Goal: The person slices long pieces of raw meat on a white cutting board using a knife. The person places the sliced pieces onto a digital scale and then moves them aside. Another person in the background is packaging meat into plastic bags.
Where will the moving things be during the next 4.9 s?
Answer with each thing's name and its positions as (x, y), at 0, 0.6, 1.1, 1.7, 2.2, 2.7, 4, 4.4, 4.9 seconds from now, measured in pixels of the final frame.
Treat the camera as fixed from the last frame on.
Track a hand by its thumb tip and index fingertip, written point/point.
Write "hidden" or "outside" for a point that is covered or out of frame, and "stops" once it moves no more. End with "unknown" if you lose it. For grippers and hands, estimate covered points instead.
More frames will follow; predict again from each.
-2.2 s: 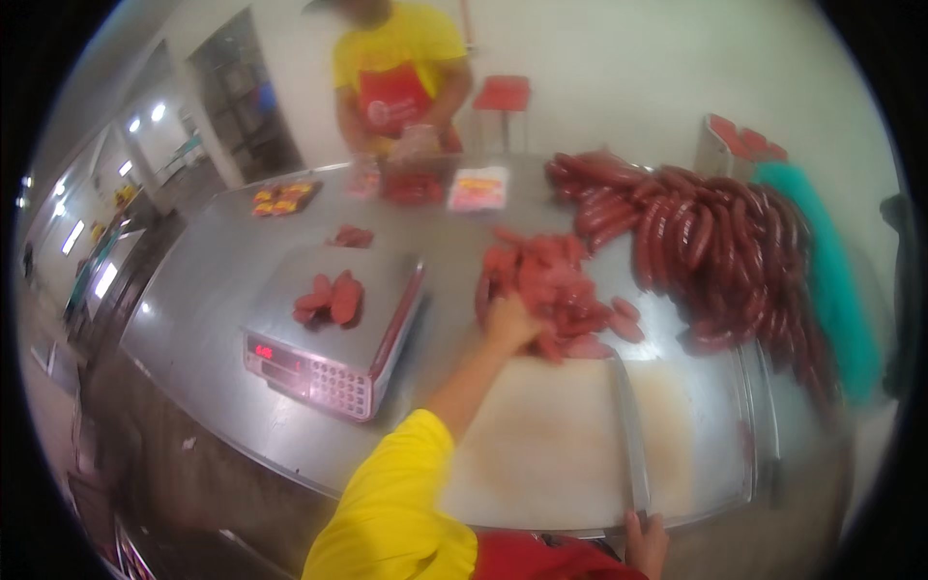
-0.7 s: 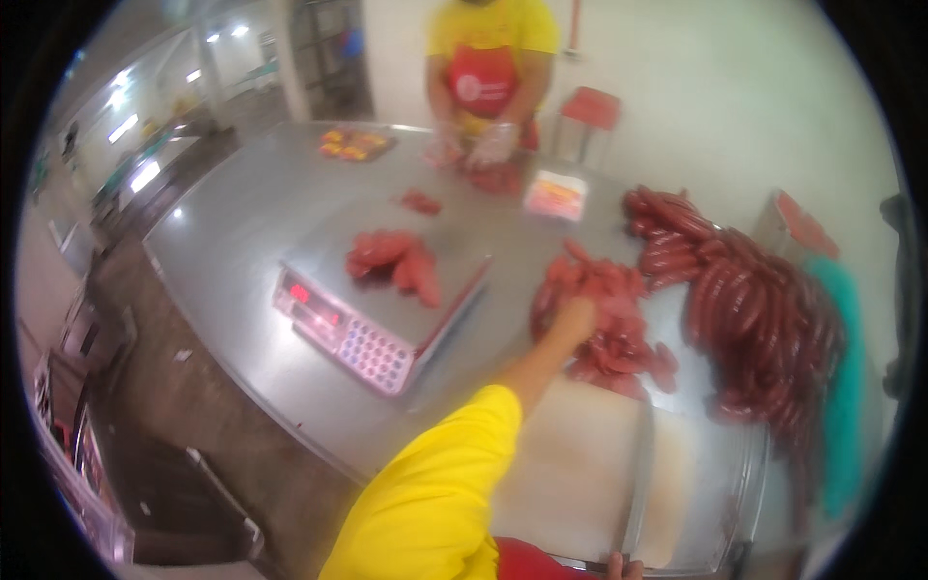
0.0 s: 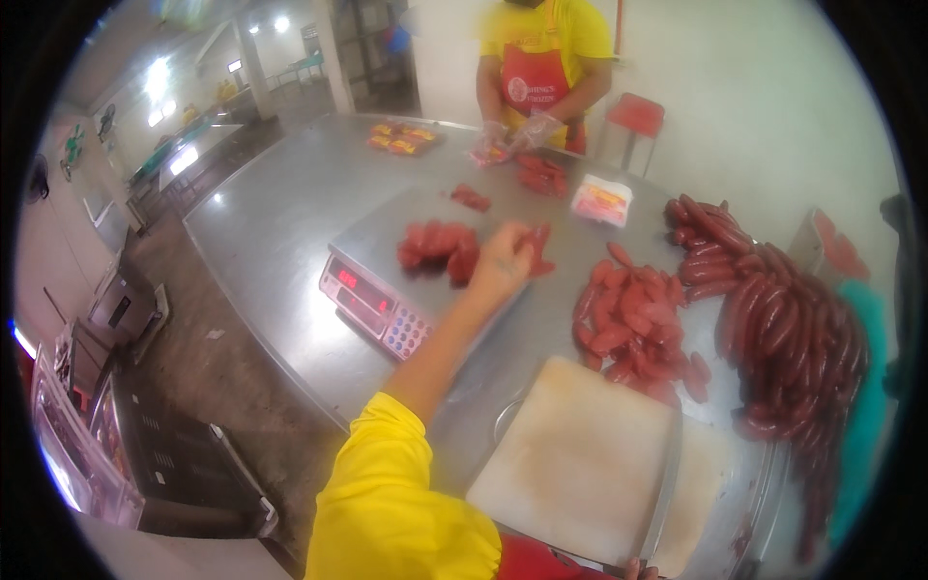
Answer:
long steel knife: (666, 493) (662, 491) (659, 497) (654, 502) (652, 502) (653, 510) (657, 494) (656, 507) (654, 506)
bunch of red sausage slices: (439, 249) (423, 249) (451, 225) (526, 230) (525, 230) (519, 239) (544, 230) stops
small handful of red sausage slices: hidden hidden hidden hidden hidden (552, 334) (567, 326) (533, 322) (457, 249)
left hand: (529, 248)/(526, 233) (516, 273)/(468, 216) (450, 260)/(430, 206) (522, 226)/(518, 211) (485, 186)/(479, 186) (504, 210)/(487, 226) (577, 357)/(581, 313) (554, 319)/(551, 308) (477, 254)/(459, 241)
right hand: (632, 559)/(630, 578) (629, 560)/(633, 573) (626, 565)/outside (620, 571)/outside (616, 572)/outside (613, 574)/outside (617, 563)/(620, 577) outside (606, 579)/outside

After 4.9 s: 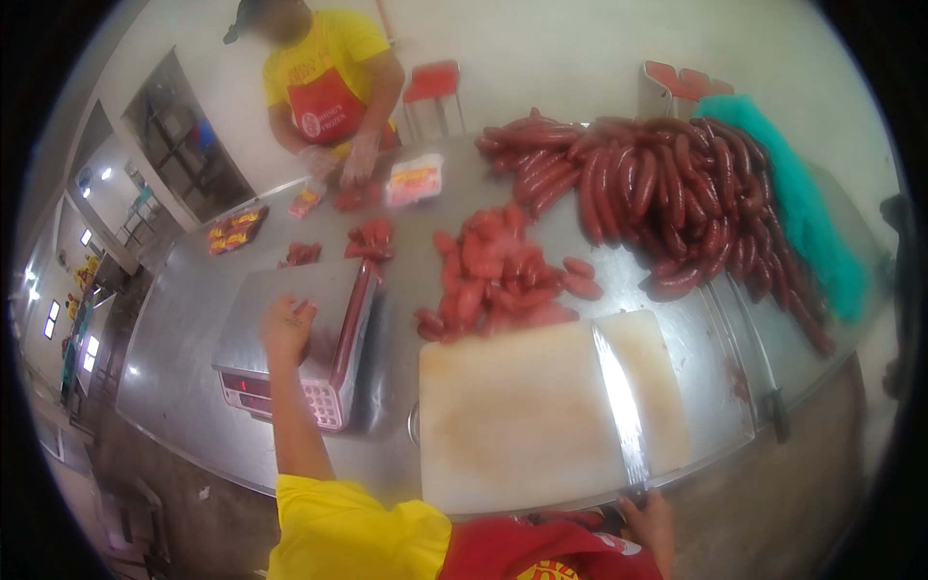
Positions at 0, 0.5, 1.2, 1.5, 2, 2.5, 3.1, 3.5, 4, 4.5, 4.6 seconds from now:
small handful of red sausage slices: (296, 309) (289, 332) stops
small handful of red sausage slices: hidden hidden hidden hidden (452, 284) (309, 316) stops
small handful of red sausage slices: hidden hidden hidden hidden hidden (432, 309) (449, 299) (432, 339) (349, 297) (285, 310) (285, 310)
left hand: (311, 303)/(294, 301) (431, 323)/(421, 311) (486, 317)/(490, 296) (461, 338)/(472, 314) (459, 303)/(450, 286) (376, 302)/(369, 293) (459, 313)/(460, 289) (454, 337)/(422, 314) (364, 308)/(342, 287) (437, 280)/(431, 265) (463, 295)/(456, 275)

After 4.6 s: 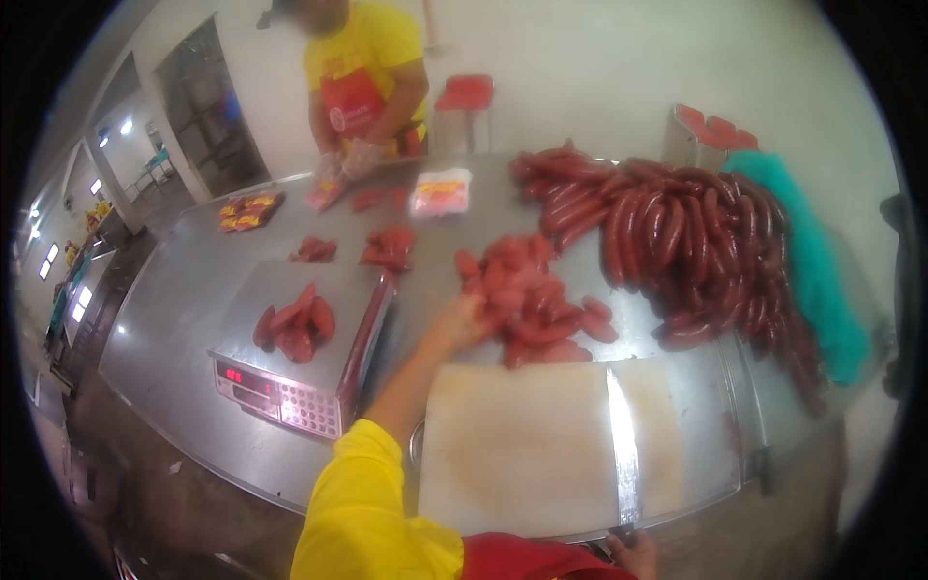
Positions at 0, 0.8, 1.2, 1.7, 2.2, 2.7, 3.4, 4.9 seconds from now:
left hand: (479, 320)/(474, 299) (447, 275)/(441, 279) (476, 266)/(465, 263) (403, 279)/(390, 268) (316, 273)/(293, 260) (453, 258)/(440, 250) (310, 309)/(313, 295) (306, 312)/(310, 305)

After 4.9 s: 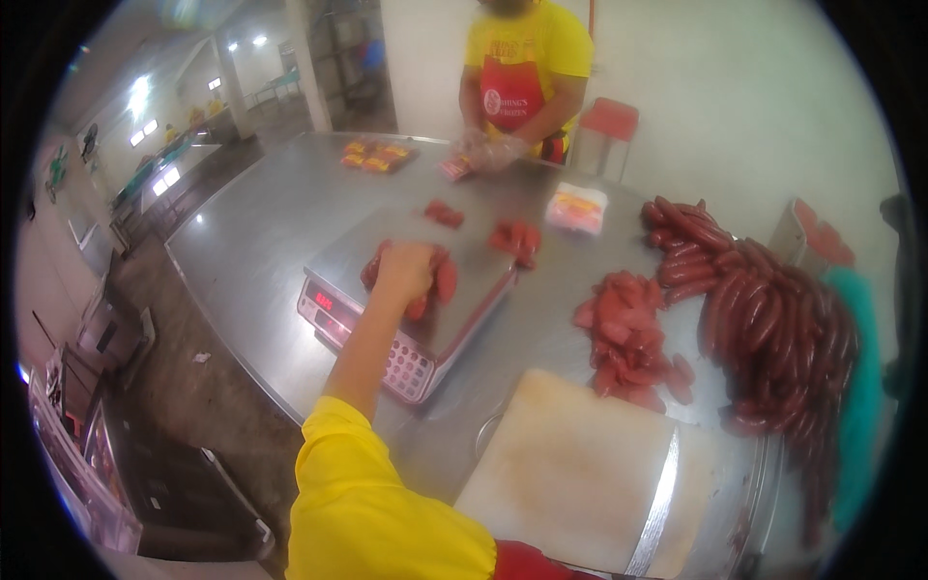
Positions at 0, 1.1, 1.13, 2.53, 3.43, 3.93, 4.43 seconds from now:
red sausage slice: hidden hidden hidden hidden hidden (369, 264) (348, 265)
left hand: (428, 269)/(433, 264) (505, 270)/(500, 257) (503, 270)/(499, 257) (503, 294)/(505, 273) (448, 268)/(449, 252) (370, 270)/(368, 257) (341, 261)/(341, 262)

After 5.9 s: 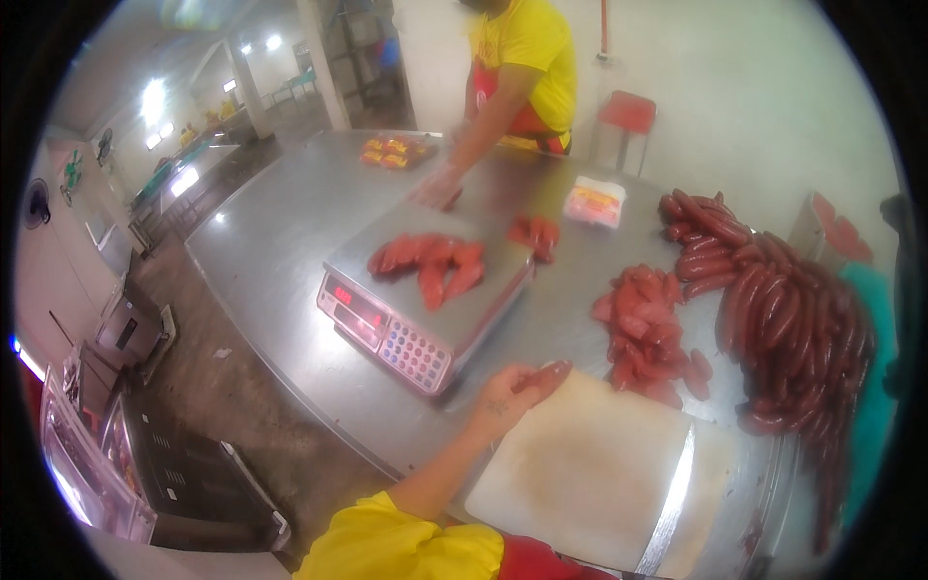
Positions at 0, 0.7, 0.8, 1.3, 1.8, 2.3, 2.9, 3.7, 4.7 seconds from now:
long steel knife: (671, 500) (668, 502) (668, 503) (667, 506) (665, 508) (663, 501) (671, 507) (602, 480) (583, 462)
red sausage slice: (544, 380) (439, 279) (410, 258) hidden hidden hidden hidden hidden hidden
red sausage piece: hidden hidden hidden (443, 239) (415, 204) (375, 223) (406, 229) (576, 435) (584, 436)
left hand: (536, 388)/(534, 376) (454, 298)/(449, 282) (422, 263)/(418, 250) (436, 243)/(437, 235) (415, 211)/(411, 209) (380, 217)/(381, 224) (416, 238)/(411, 224) (548, 418)/(546, 403) (548, 391)/(540, 378)
right hand: outside/(623, 577) outside outside outside outside outside outside (601, 569)/(630, 536) (600, 550)/(612, 522)

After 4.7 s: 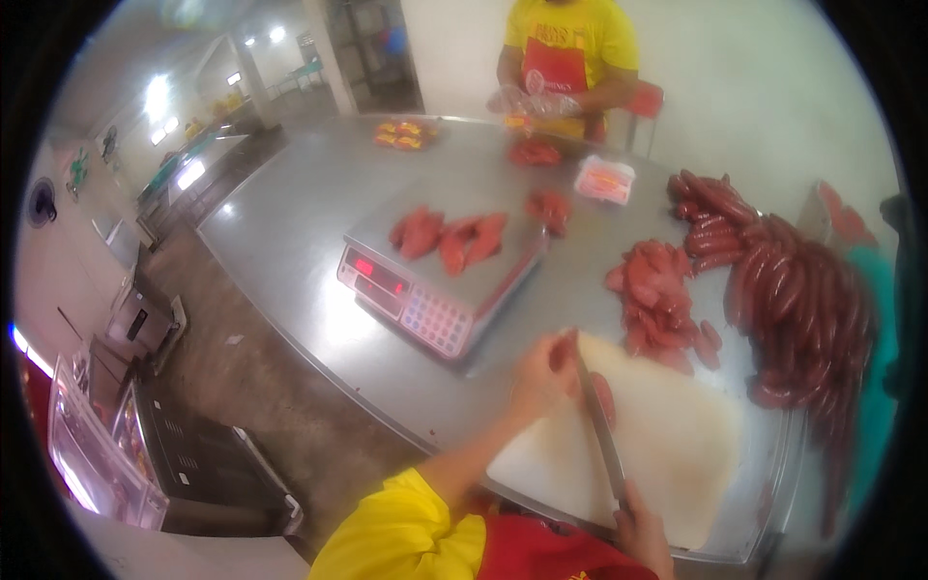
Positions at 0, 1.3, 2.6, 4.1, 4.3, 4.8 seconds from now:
long steel knife: (600, 428) (650, 481) (676, 471) stops
red sausage piece: (602, 399) (599, 401) (632, 357) stops
left hand: (566, 354)/(559, 342) (599, 420)/(595, 390) (615, 286)/(608, 281) (486, 244)/(486, 235) (419, 216)/(415, 211) (391, 227)/(387, 221)
right hand: (617, 518)/(629, 489) (639, 562)/(641, 559) (638, 555)/(636, 559) (645, 548)/(646, 545) stops

